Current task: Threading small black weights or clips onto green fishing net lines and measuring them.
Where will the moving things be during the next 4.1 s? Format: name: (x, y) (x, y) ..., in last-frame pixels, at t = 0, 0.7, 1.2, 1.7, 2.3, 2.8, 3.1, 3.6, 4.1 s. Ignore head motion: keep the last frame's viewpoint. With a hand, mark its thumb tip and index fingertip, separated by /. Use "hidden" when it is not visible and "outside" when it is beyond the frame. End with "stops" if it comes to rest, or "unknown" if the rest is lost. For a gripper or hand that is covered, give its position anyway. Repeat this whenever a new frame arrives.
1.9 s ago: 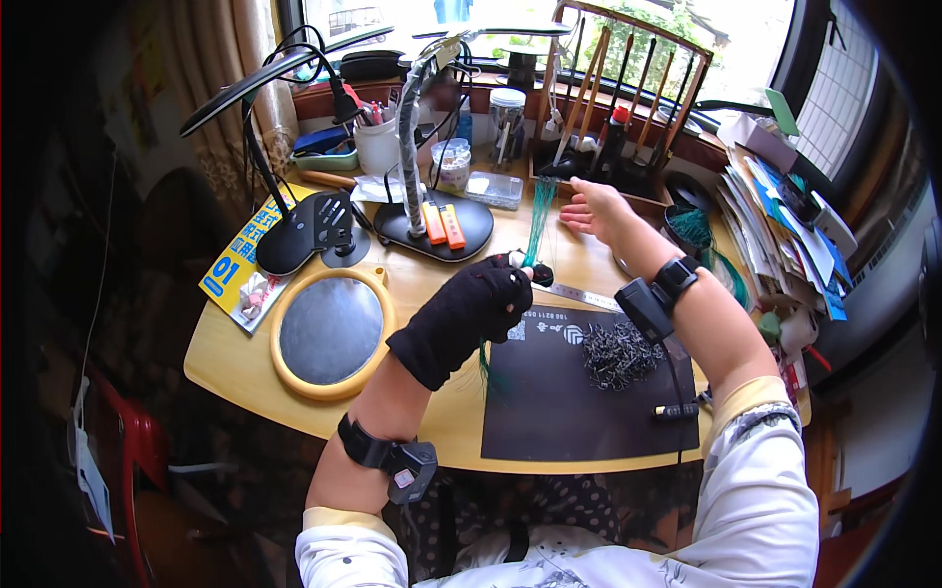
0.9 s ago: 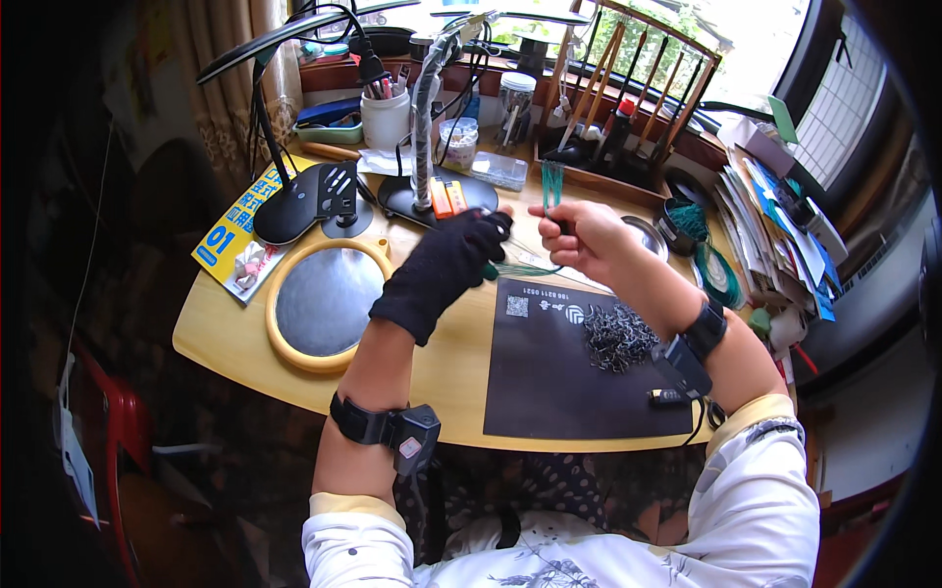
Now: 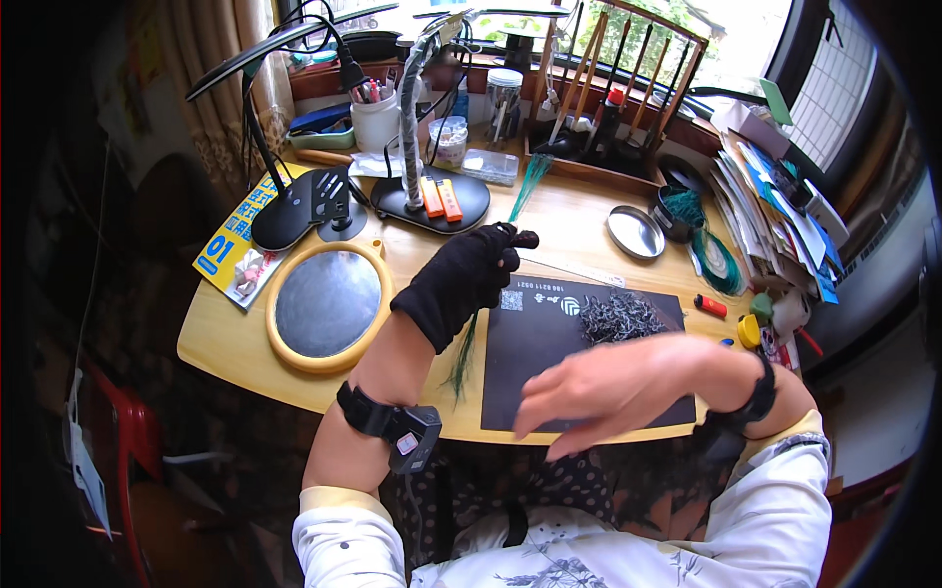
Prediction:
bundle of green lines with hooks: (512, 220) (535, 242) (540, 244) (522, 229) (516, 221) (493, 207) (488, 202) (487, 194) (481, 187)
left hand: (510, 227)/(531, 244) (535, 245)/(551, 262) (535, 246)/(551, 268) (516, 242)/(532, 248) (502, 223)/(521, 234) (483, 203)/(507, 223) (477, 201)/(502, 222) (476, 195)/(499, 216) (472, 193)/(494, 213)
right hand: (552, 443)/(534, 429) (543, 178)/(533, 171) (558, 165)/(550, 160) (562, 139)/(553, 136) (563, 130)/(555, 126) (561, 120)/(551, 118) (563, 110)/(551, 108) (563, 111)/(551, 109) (555, 102)/(545, 99)

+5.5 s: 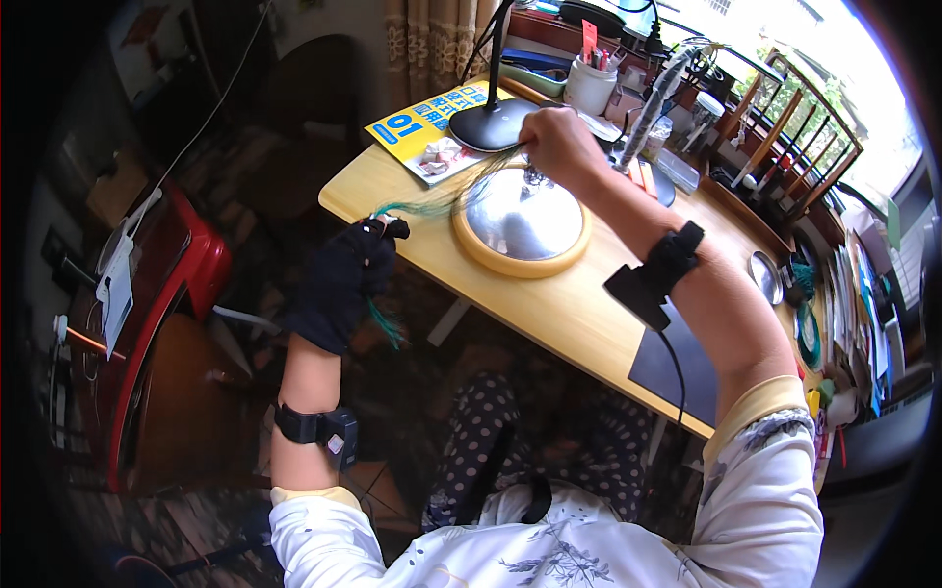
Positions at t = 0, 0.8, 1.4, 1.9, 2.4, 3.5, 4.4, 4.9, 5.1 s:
bundle of green lines with hooks: (419, 209) (389, 221) (396, 213) (456, 195) stops
left hand: (373, 222)/(397, 234) (326, 259)/(339, 263) (283, 239)/(267, 223) (563, 319)/(569, 293) (565, 325)/(574, 305) (538, 323)/(540, 313) (557, 319)/(559, 303) stops
right hand: (533, 143)/(523, 141) (537, 147)/(516, 144) (587, 195)/(577, 185) (727, 174)/(720, 171) (722, 164)/(721, 159) (807, 243)/(805, 238) (735, 191)/(733, 187) (728, 184)/(724, 183) (722, 182)/(721, 181)

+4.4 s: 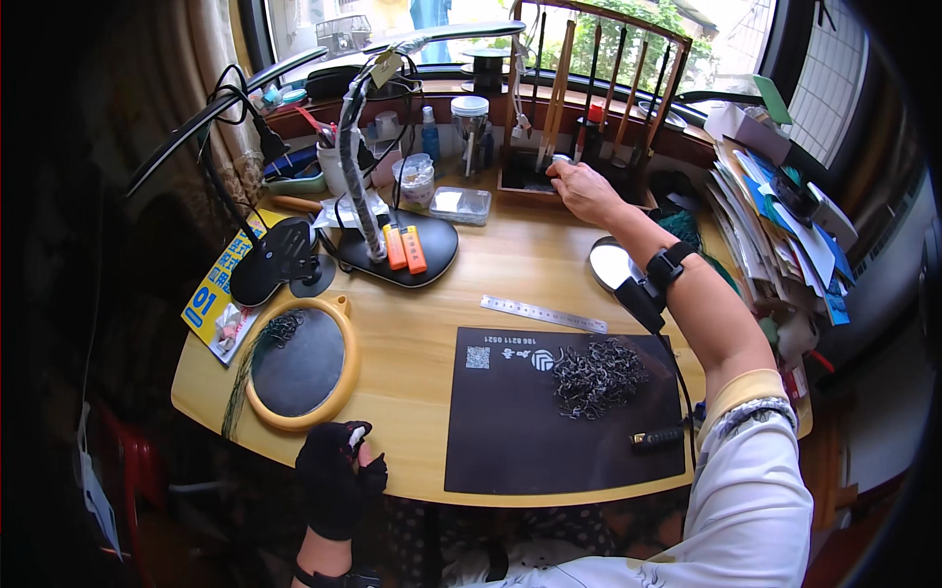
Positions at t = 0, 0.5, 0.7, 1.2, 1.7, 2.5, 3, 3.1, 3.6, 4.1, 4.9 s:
yellow tape measure: hidden hidden hidden hidden hidden (750, 360) (745, 360) (748, 356) (560, 480) (511, 491) (521, 521)
left hand: (366, 448)/(359, 434) (364, 450)/(358, 435) (363, 447)/(357, 434) (365, 449)/(361, 432) (365, 443)/(362, 427) (352, 430)/(344, 415) (351, 430)/(341, 413) (354, 432)/(343, 412) (570, 478)/(561, 425) (517, 481)/(507, 430) (521, 515)/(511, 500)
right hand: (552, 180)/(551, 175) (542, 177)/(541, 176) (534, 179)/(535, 177) (527, 184)/(529, 177) (563, 218)/(564, 212) (734, 295)/(732, 289) (744, 371)/(748, 338) (743, 369)/(750, 337) (570, 498)/(561, 455) (546, 467)/(525, 459) (538, 490)/(536, 478)

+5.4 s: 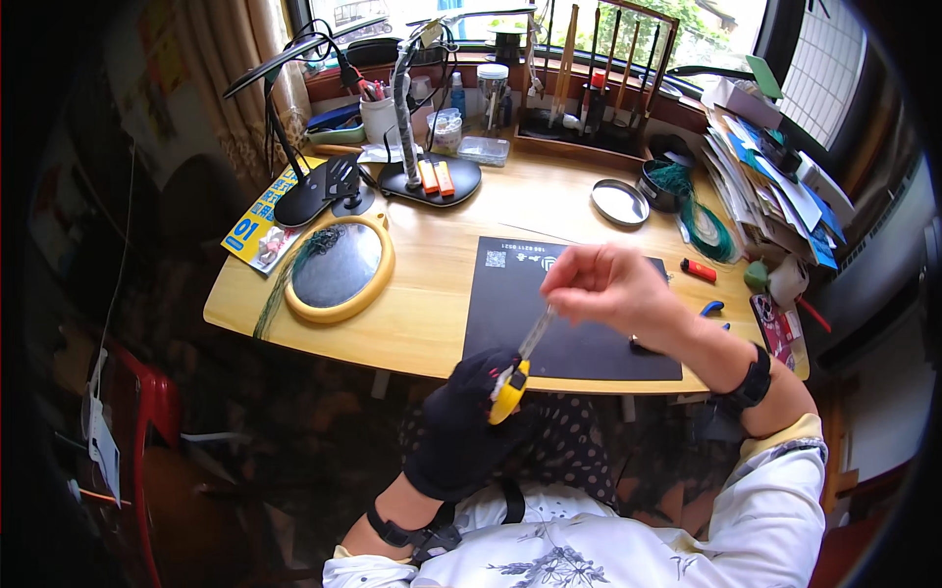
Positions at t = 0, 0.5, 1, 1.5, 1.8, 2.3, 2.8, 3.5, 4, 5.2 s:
yellow tape measure: (508, 392) (490, 435) (525, 439) (533, 436) (530, 445) stops
left hand: (525, 410)/(514, 361) (517, 450)/(497, 406) (553, 466)/(530, 407) (559, 464)/(538, 411) (550, 475)/(531, 414) stops
right hand: (551, 303)/(547, 295) (545, 134)/(545, 132) (538, 138)/(537, 133) (539, 136)/(536, 133) (541, 133)/(536, 129) (545, 131)/(535, 128) (539, 134)/(541, 129) stops

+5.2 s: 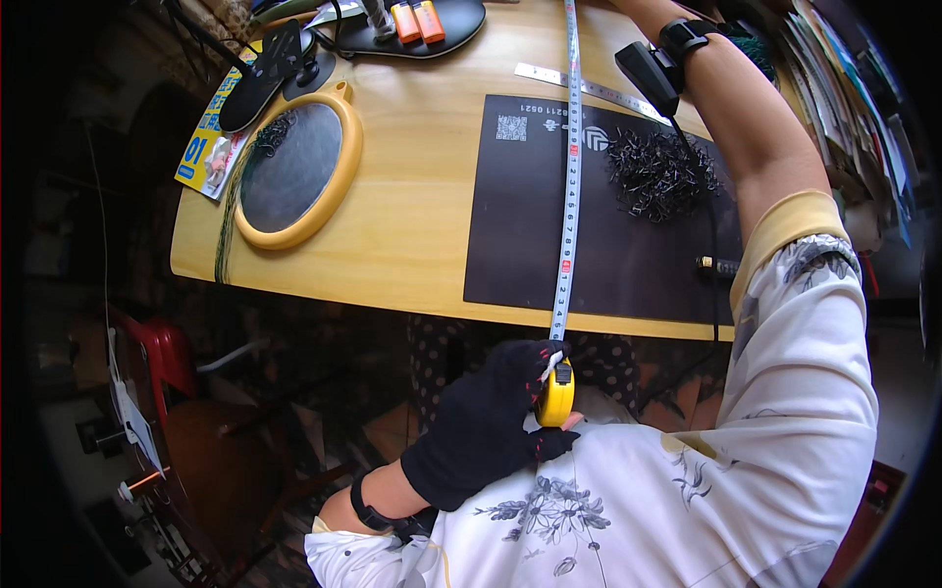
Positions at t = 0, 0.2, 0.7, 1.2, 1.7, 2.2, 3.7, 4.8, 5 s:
yellow tape measure: (556, 392) (552, 390) (549, 371) (549, 356) (542, 335) (528, 333) (818, 241) stops
left hand: (574, 427)/(556, 351) (574, 426)/(552, 348) (578, 416)/(554, 339) (584, 409)/(555, 335) (581, 405)/(550, 327) (571, 409)/(547, 336) (551, 230)/(549, 214) (563, 174)/(560, 149) (577, 156)/(572, 133)
right hand: outside outside outside outside outside (590, 351)/(585, 306) outside (678, 438)/(683, 432) (669, 417)/(672, 411)

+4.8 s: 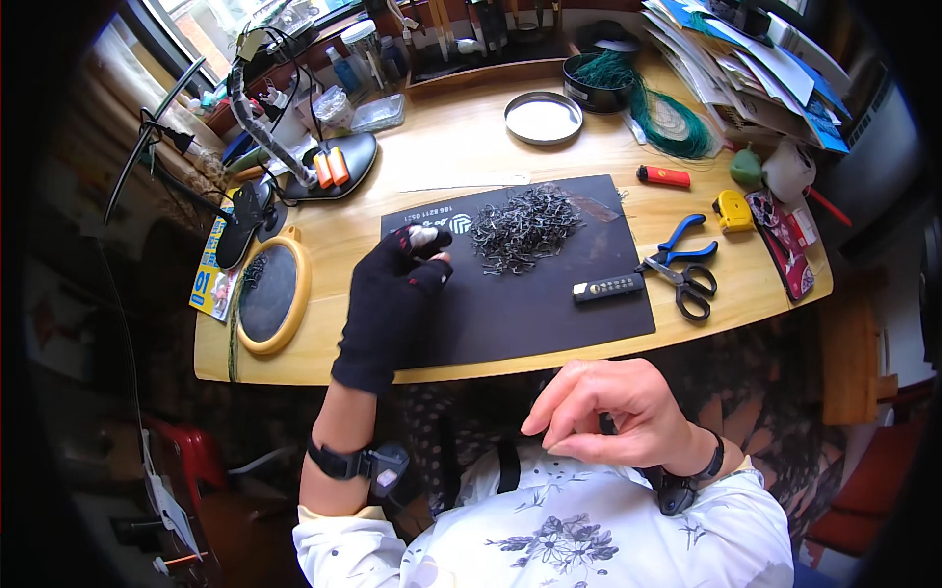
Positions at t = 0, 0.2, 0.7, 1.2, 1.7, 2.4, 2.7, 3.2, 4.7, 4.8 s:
small black fishing hook: hidden hidden (466, 229) (432, 275) (437, 332) (460, 354) stops
left hand: (443, 260)/(440, 241) (460, 240)/(454, 223) (463, 230)/(456, 222) (417, 286)/(407, 278) (434, 343)/(425, 337) (446, 350)/(439, 349) (447, 352)/(440, 350) (449, 353)/(442, 352) (472, 368)/(463, 351) (467, 364)/(460, 352)
right hand: (559, 449)/(558, 442) (559, 433)/(560, 427) (563, 406)/(562, 402) (551, 370)/(555, 368) (484, 339)/(495, 336) stops

